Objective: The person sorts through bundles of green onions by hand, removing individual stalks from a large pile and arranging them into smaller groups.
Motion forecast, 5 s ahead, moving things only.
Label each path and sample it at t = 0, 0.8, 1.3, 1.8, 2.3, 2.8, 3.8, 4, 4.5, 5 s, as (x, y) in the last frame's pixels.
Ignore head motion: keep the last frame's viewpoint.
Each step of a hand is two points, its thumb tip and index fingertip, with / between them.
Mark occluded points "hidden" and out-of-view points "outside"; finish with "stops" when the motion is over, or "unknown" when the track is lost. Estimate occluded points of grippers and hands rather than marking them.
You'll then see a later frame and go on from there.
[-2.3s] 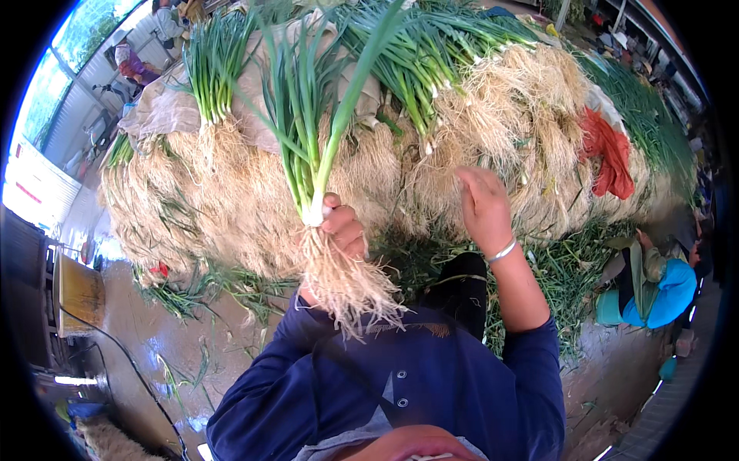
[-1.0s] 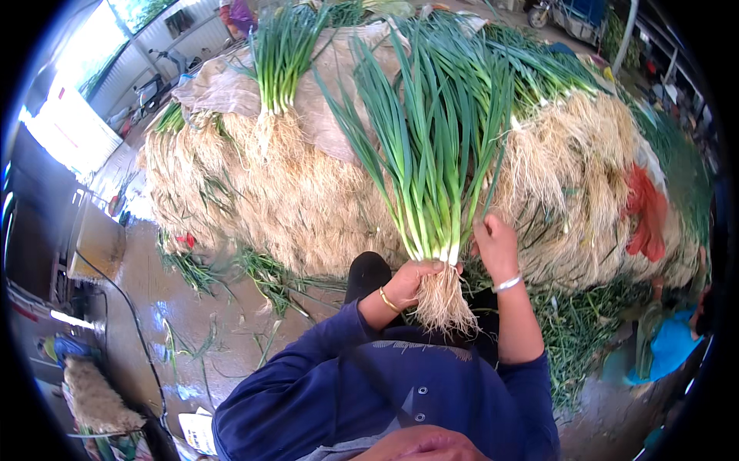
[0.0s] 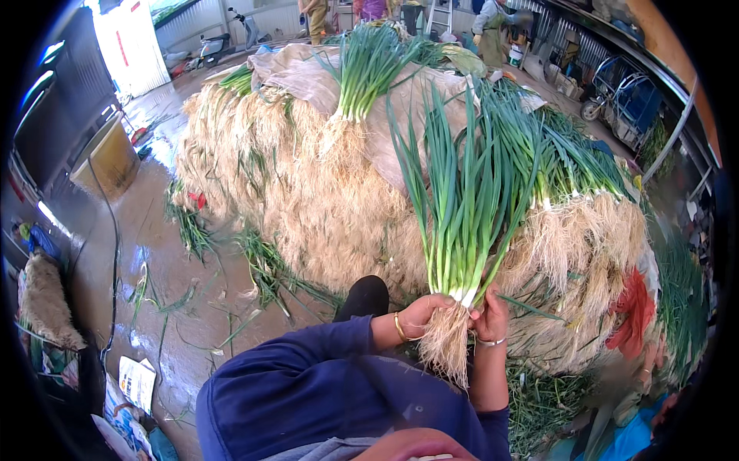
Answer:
bunch of green onions: (460, 236) (451, 224) (456, 232) (453, 244) (457, 250) (457, 249) (465, 263) (470, 265) (452, 237) (437, 206)
left hand: (451, 301)/(471, 309) (426, 284)/(461, 279) (433, 277)/(463, 281) (425, 280)/(448, 282) (434, 285)/(456, 288) (437, 291)/(456, 292) (443, 293)/(462, 296) (445, 304)/(464, 305) (406, 267)/(436, 267) (383, 267)/(414, 270)
right hand: (491, 286)/(481, 278) (576, 354)/(567, 343) (503, 298)/(507, 290) (501, 256)/(495, 262) (490, 305)/(485, 305) (495, 249)/(495, 249) (511, 336)/(502, 338) (513, 288)/(502, 287) (514, 352)/(510, 360) (455, 240)/(455, 230)

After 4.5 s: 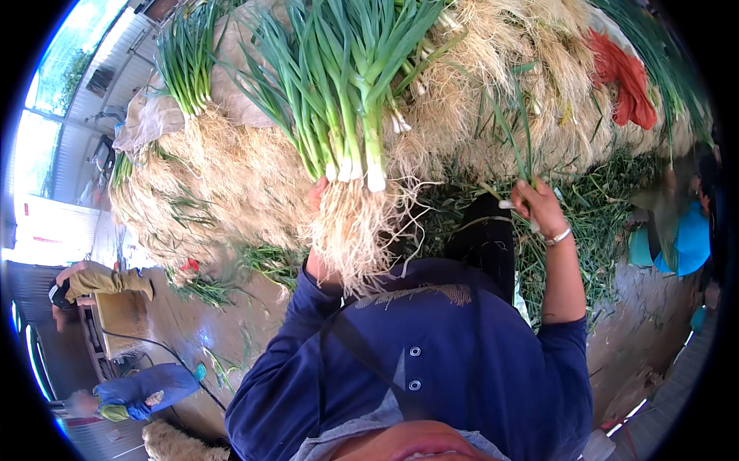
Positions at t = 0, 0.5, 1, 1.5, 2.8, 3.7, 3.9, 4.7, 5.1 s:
bunch of green onions: (344, 127) (300, 114) (324, 124) (295, 134) (324, 138) (349, 141) (352, 147) (312, 142) (312, 124)
thin green onion stalks: hidden (388, 88) (388, 88) (393, 107) (371, 142) (390, 151) (391, 153) hidden hidden
left hand: (323, 190)/(354, 166) (301, 210)/(331, 188) (309, 193)/(338, 175) (292, 206)/(320, 185) (300, 224)/(343, 200) (318, 208)/(361, 185) (317, 207)/(359, 182) (288, 182)/(326, 151) (291, 172)/(318, 140)
right hand: (520, 186)/(522, 197) (356, 123)/(356, 113) (507, 209)/(507, 199) (400, 157)/(388, 158) (388, 130)/(376, 125) (398, 166)/(391, 169) (443, 153)/(432, 156) (567, 269)/(569, 258) (421, 98)/(422, 77)

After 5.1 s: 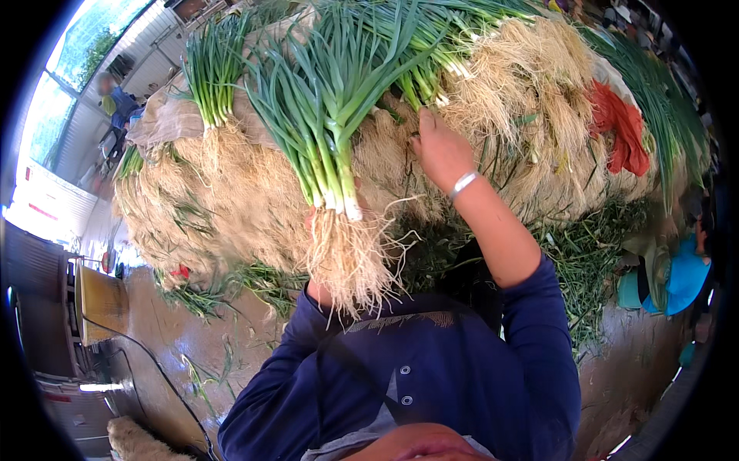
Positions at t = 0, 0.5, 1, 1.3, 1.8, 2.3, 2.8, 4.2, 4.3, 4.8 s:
bunch of green onions: (329, 156) (344, 164) (358, 168) (348, 179) (357, 190) (364, 192) (386, 193) (337, 167) (357, 164) (350, 174)
slender green onion stalk: (410, 92) (405, 104) (397, 142) (391, 169) (412, 184) hidden hidden hidden hidden hidden
pair of green onion stalks: hidden hidden hidden hidden hidden hidden hidden (418, 119) (401, 159) (389, 166)
small cluster of green onions: hidden hidden hidden hidden hidden hidden hidden (444, 88) (444, 88) (445, 46)
left hand: (305, 198)/(333, 172) (322, 207)/(366, 183) (348, 206)/(371, 199) (319, 219)/(357, 206) (330, 219)/(378, 205) (344, 228)/(390, 225) (368, 230)/(418, 224) (324, 204)/(365, 185) (344, 200)/(389, 184) (333, 211)/(378, 186)
right hand: (429, 143)/(432, 123) (423, 137)/(423, 121) (401, 223)/(405, 217) (409, 156)/(398, 166) (446, 238)/(443, 237) (419, 189)/(413, 200) (461, 212)/(456, 223) (437, 167)/(441, 161) (427, 216)/(428, 203) (481, 75)/(493, 62)

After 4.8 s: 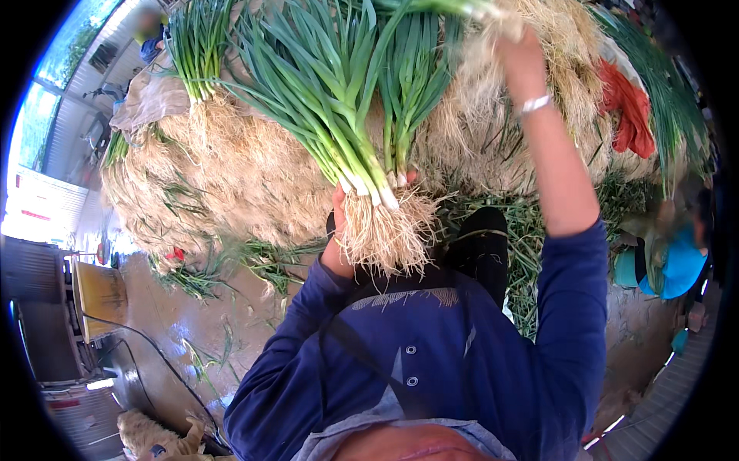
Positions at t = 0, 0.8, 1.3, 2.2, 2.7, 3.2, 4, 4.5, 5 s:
bunch of green onions: (356, 141) (364, 158) (368, 152) (371, 155) (382, 159) (365, 153) (375, 164) (380, 166) (389, 163)
pair of green onion stalks: (398, 133) (401, 153) (407, 147) (410, 151) (417, 156) (403, 151) (408, 161) (414, 164) (423, 163)
left hand: (337, 182)/(386, 154) (338, 189)/(376, 176) (340, 186)/(387, 172) (339, 190)/(389, 180) (347, 185)/(395, 176) (348, 195)/(385, 190) (357, 216)/(393, 208) (354, 213)/(395, 206) (364, 193)/(409, 187)
right hand: (497, 42)/(509, 30) (480, 222)/(480, 214) (414, 149)/(419, 148) (429, 161)/(424, 172) (421, 208)/(422, 200) (415, 138)/(398, 139) (428, 179)/(420, 180) (413, 192)/(400, 190) (442, 206)/(432, 191)

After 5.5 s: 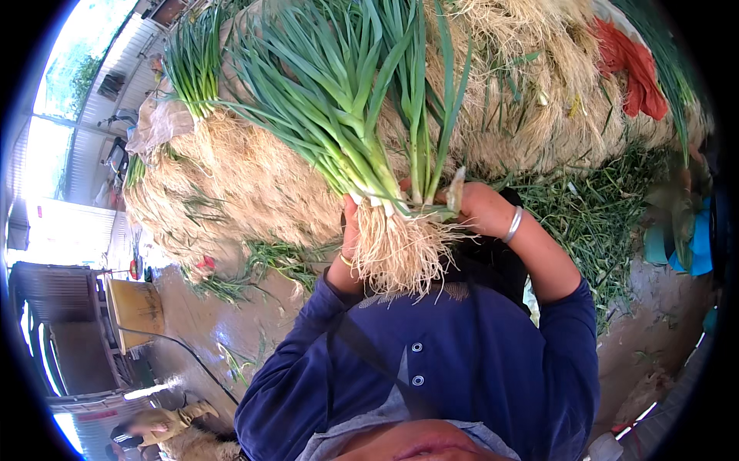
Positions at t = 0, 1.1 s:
bunch of green onions: (375, 150) (219, 206)
left hand: (340, 190)/(391, 174) (220, 314)/(213, 279)
right hand: (449, 213)/(440, 206) (265, 75)/(238, 88)

